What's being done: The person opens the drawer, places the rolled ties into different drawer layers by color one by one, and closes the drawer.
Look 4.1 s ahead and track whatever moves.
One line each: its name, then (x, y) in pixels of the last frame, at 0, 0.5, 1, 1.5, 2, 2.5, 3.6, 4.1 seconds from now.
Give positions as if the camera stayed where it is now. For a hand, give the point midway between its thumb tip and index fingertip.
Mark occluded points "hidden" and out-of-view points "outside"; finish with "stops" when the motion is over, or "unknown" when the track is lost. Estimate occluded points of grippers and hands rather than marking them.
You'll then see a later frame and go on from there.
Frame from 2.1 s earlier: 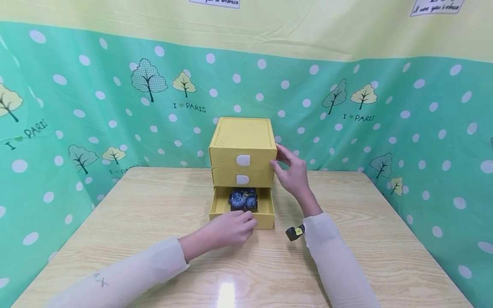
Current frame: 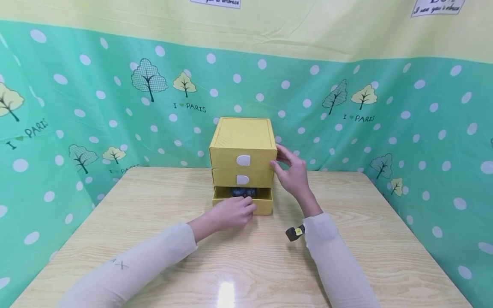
left hand: (244, 212) (243, 210) (243, 208) (243, 208) (244, 207) (243, 205) (243, 201) (243, 200)

